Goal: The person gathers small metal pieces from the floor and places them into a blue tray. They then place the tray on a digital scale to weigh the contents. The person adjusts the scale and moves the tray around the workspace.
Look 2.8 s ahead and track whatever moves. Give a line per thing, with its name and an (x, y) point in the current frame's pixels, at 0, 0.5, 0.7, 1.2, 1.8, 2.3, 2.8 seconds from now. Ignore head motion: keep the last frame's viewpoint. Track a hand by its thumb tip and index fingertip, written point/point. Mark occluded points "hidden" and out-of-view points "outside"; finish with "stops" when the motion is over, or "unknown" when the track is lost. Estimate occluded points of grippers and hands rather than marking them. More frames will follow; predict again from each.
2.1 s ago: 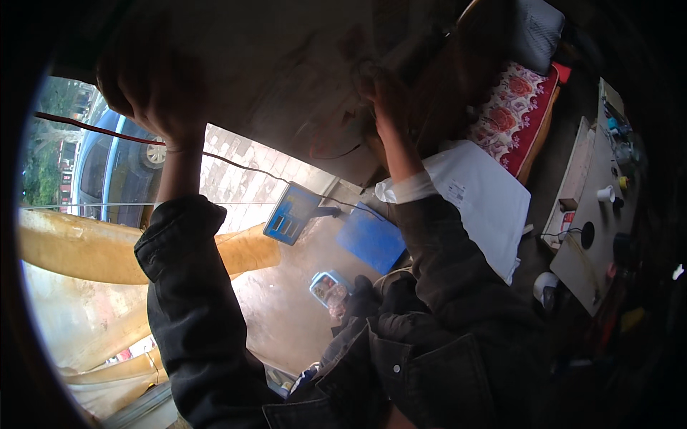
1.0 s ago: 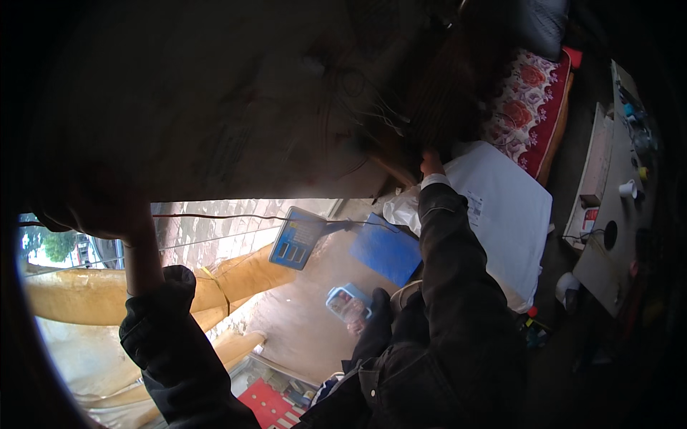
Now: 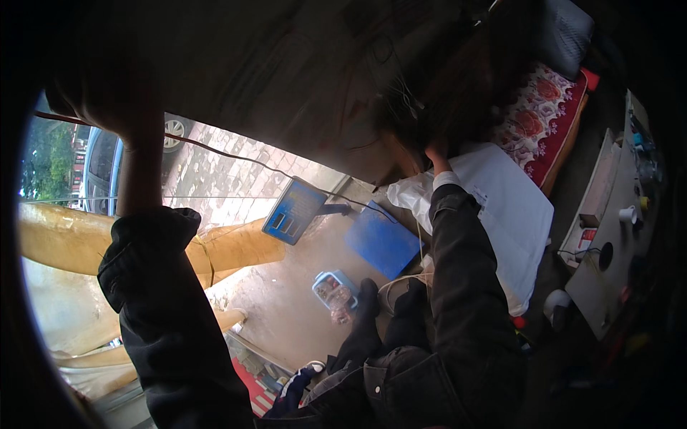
black power adapter with cord: hidden (506, 186) (559, 249) hidden hidden hidden (586, 176)
left hand: (137, 39)/(100, 35) (138, 18)/outside (384, 79)/(379, 33) (409, 71)/(411, 56) (468, 92)/(474, 78) (362, 10)/(355, 7) (375, 372)/(399, 349)
right hand: (426, 141)/(427, 132) (511, 164)/(505, 166) (561, 215)/(550, 214) unknown

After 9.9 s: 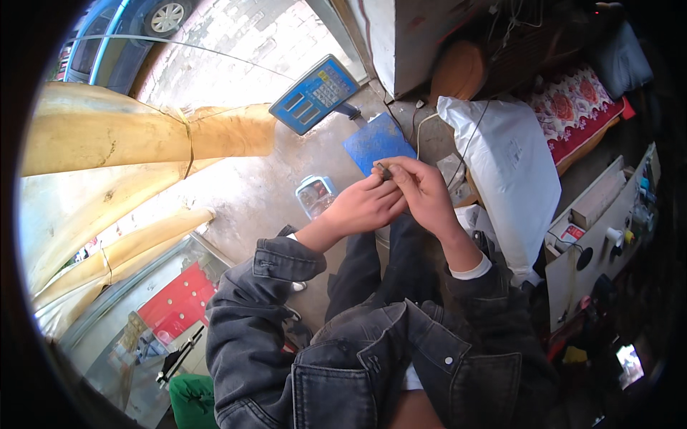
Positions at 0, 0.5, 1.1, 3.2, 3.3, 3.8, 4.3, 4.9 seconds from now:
blue digital scale display head with keypad: (313, 95) (313, 95) (306, 107) (316, 97) (314, 97) (314, 98) (321, 116) (321, 116)
left hand: (392, 205)/(401, 194) (331, 138)/(331, 121) (296, 72)/(294, 86) (323, 58)/(326, 62) (303, 69)/(307, 66) (321, 190)/(322, 188) (319, 260)/(322, 262) (344, 269)/(343, 268)
right hand: (391, 167)/(382, 164) (358, 109)/(355, 110) (356, 83)/(355, 83) (346, 85)/(356, 74) (350, 81)/(358, 74) (363, 67)/(364, 67) (392, 181)/(389, 181) (380, 233)/(382, 234)

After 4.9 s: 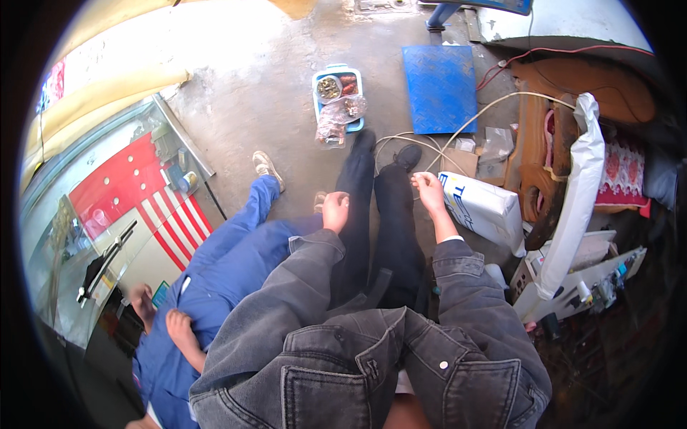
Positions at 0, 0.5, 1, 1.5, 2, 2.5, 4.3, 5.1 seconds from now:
light blue tray with clear cups of metal pieces: (338, 101) (338, 101) (338, 101) (338, 101) (338, 101) (338, 101) (340, 101) (363, 140)
left hand: (344, 198)/(344, 195) (326, 144)/(320, 126) (320, 115)/(322, 99) (321, 110)/(322, 104) (313, 111)/(301, 96) (294, 101)/(308, 107) (305, 94)/(317, 102) (327, 119)/(338, 131)
right hand: (415, 174)/(413, 176) (370, 136)/(377, 135) (358, 121)/(371, 120) (366, 123)/(370, 124) (351, 123)/(356, 128) (373, 103)/(370, 106) (371, 94)/(364, 95) (397, 140)/(386, 140)

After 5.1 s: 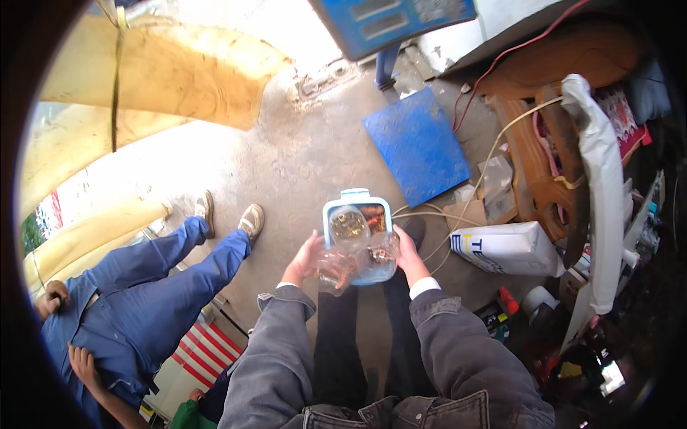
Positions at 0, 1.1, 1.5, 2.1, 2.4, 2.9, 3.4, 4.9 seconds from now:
light blue tray with clear cups of metal pieces: (360, 240) (432, 155) (428, 149) stops
left hand: (314, 230)/(331, 238) (396, 130)/(398, 149) (385, 126)/(392, 143) (321, 292)/(313, 291) (338, 304)/(332, 304) (379, 322)/(370, 323) (380, 315)/(369, 317) (406, 317)/(394, 318)
right hand: (395, 225)/(383, 229) (466, 150)/(452, 156) (473, 144)/(454, 148) (439, 277)/(437, 288) (430, 303)/(435, 311) (377, 323)/(385, 331) (380, 322)/(390, 333) (521, 357)/(539, 335)

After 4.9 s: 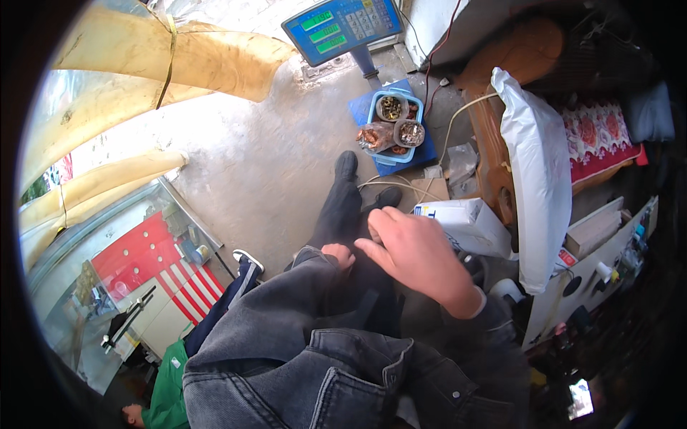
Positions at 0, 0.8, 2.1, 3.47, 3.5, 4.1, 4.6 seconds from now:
left hand: (354, 257)/(345, 258) (348, 259)/(340, 262) (337, 150)/(340, 154) (357, 109)/(364, 121) (358, 109)/(366, 121) stops
right hand: (368, 248)/(386, 238) (289, 255)/(283, 246) (424, 162)/(426, 164) (439, 127)/(429, 133) (438, 127)/(427, 133) (434, 126)/(422, 133) (427, 123)/(414, 128)

